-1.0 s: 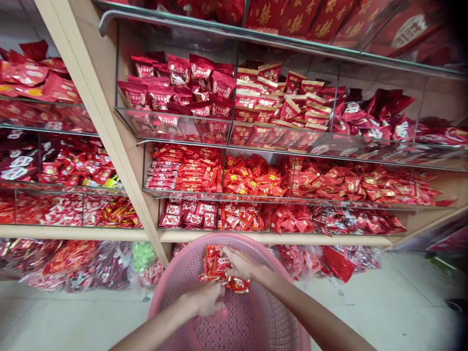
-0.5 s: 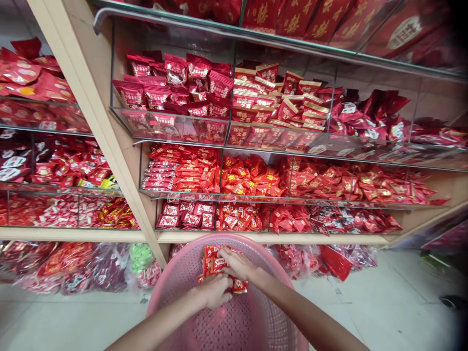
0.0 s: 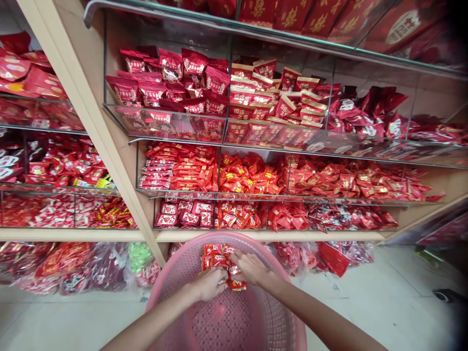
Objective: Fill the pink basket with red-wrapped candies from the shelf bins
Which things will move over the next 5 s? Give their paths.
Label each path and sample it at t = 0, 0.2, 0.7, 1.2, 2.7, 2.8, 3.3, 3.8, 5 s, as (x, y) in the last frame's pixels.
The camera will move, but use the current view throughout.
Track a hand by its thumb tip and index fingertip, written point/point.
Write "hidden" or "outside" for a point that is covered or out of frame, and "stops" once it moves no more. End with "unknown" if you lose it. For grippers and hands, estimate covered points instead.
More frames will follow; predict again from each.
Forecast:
red and white wrapped candy: hidden hidden hidden hidden (243, 231) (236, 243) (226, 251) (226, 251) hidden
left hand: (227, 286)/(228, 286) (226, 285)/(228, 285) (230, 273)/(233, 271) (218, 266)/(223, 265) (200, 266)/(206, 265) (200, 266)/(205, 265) (199, 266)/(203, 266) (200, 266)/(204, 265) (183, 258)/(187, 255)

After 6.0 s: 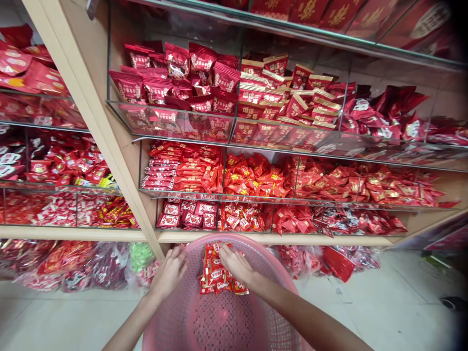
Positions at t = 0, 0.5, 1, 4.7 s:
left hand: (186, 262)/(189, 257) (185, 262)/(188, 257) (185, 262)/(189, 257) (242, 278)/(248, 267)
right hand: (225, 257)/(218, 252) (233, 242)/(232, 241) unknown

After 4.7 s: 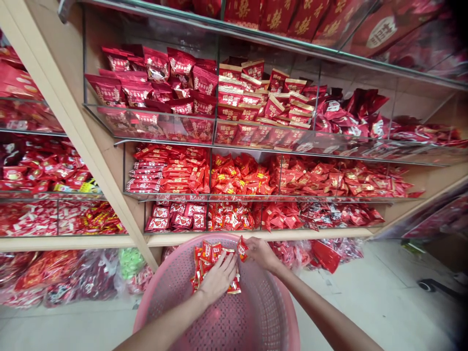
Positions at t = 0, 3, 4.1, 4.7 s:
left hand: (233, 277)/(238, 266) (233, 253)/(236, 254) (230, 251)/(235, 253) (230, 261)/(234, 256)
right hand: (245, 251)/(243, 245) (236, 275)/(239, 278) (234, 263)/(235, 262) (240, 232)/(237, 234)

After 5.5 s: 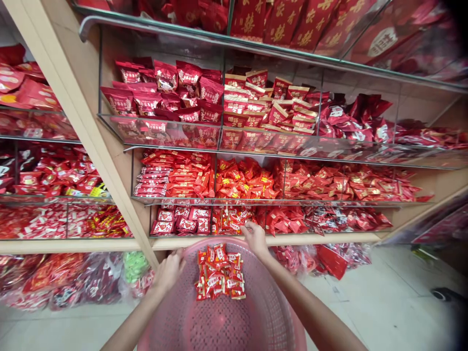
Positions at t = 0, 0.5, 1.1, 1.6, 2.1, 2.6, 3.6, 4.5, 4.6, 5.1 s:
red and white wrapped candy: (245, 225) (233, 257) (233, 257) (233, 257) (233, 257) (233, 257) (233, 257) hidden hidden hidden
red and white wrapped candy: hidden hidden hidden hidden hidden (242, 216) (220, 275) (234, 254) stops
left hand: (183, 258)/(185, 250) (184, 262)/(185, 248) (183, 261)/(185, 249) (183, 262)/(185, 250) (182, 263)/(183, 250) (182, 264)/(184, 251) (210, 274)/(209, 284) (197, 274)/(198, 278) (196, 274)/(197, 279) (178, 263)/(179, 266)
right hand: (240, 227)/(243, 234) (243, 262)/(245, 266) (236, 266)/(234, 272) (229, 238)/(233, 245) (225, 209)/(226, 212) (241, 213)/(243, 215) (234, 274)/(236, 280) (242, 253)/(244, 257) (240, 253)/(242, 257) (243, 247)/(246, 257)

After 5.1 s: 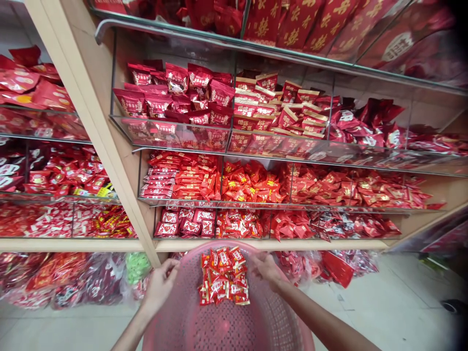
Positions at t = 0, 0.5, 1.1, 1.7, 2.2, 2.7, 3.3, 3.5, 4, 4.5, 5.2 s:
red and white wrapped candy: hidden hidden (244, 225) (223, 254) (219, 253) (219, 253) (219, 253) (219, 253) hidden hidden hidden
red and white wrapped candy: hidden hidden hidden hidden hidden hidden (227, 229) (231, 230) (239, 252) (239, 257) (233, 255)
left hand: (182, 266)/(183, 269) (179, 273)/(181, 268) (178, 272)/(179, 265) (171, 282)/(176, 266) stops
right hand: (247, 251)/(250, 261) (223, 220)/(223, 218) (239, 224)/(237, 226) (231, 247)/(235, 247) (230, 246)/(232, 246) (225, 219)/(226, 223) (228, 227)/(227, 232) (236, 228)/(236, 234) (246, 251)/(250, 256) (245, 259)/(251, 264) (236, 258)/(239, 265)

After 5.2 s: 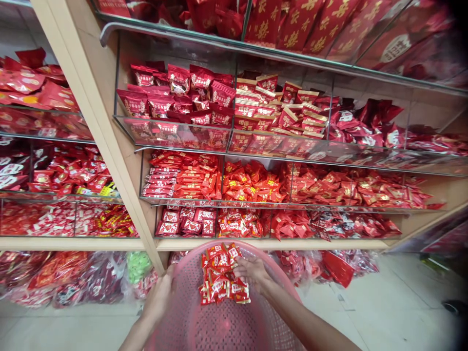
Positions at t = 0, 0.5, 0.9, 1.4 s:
right hand: (236, 256)/(239, 264) (236, 226)/(236, 227) (224, 220)/(224, 216) (233, 219)/(232, 214)

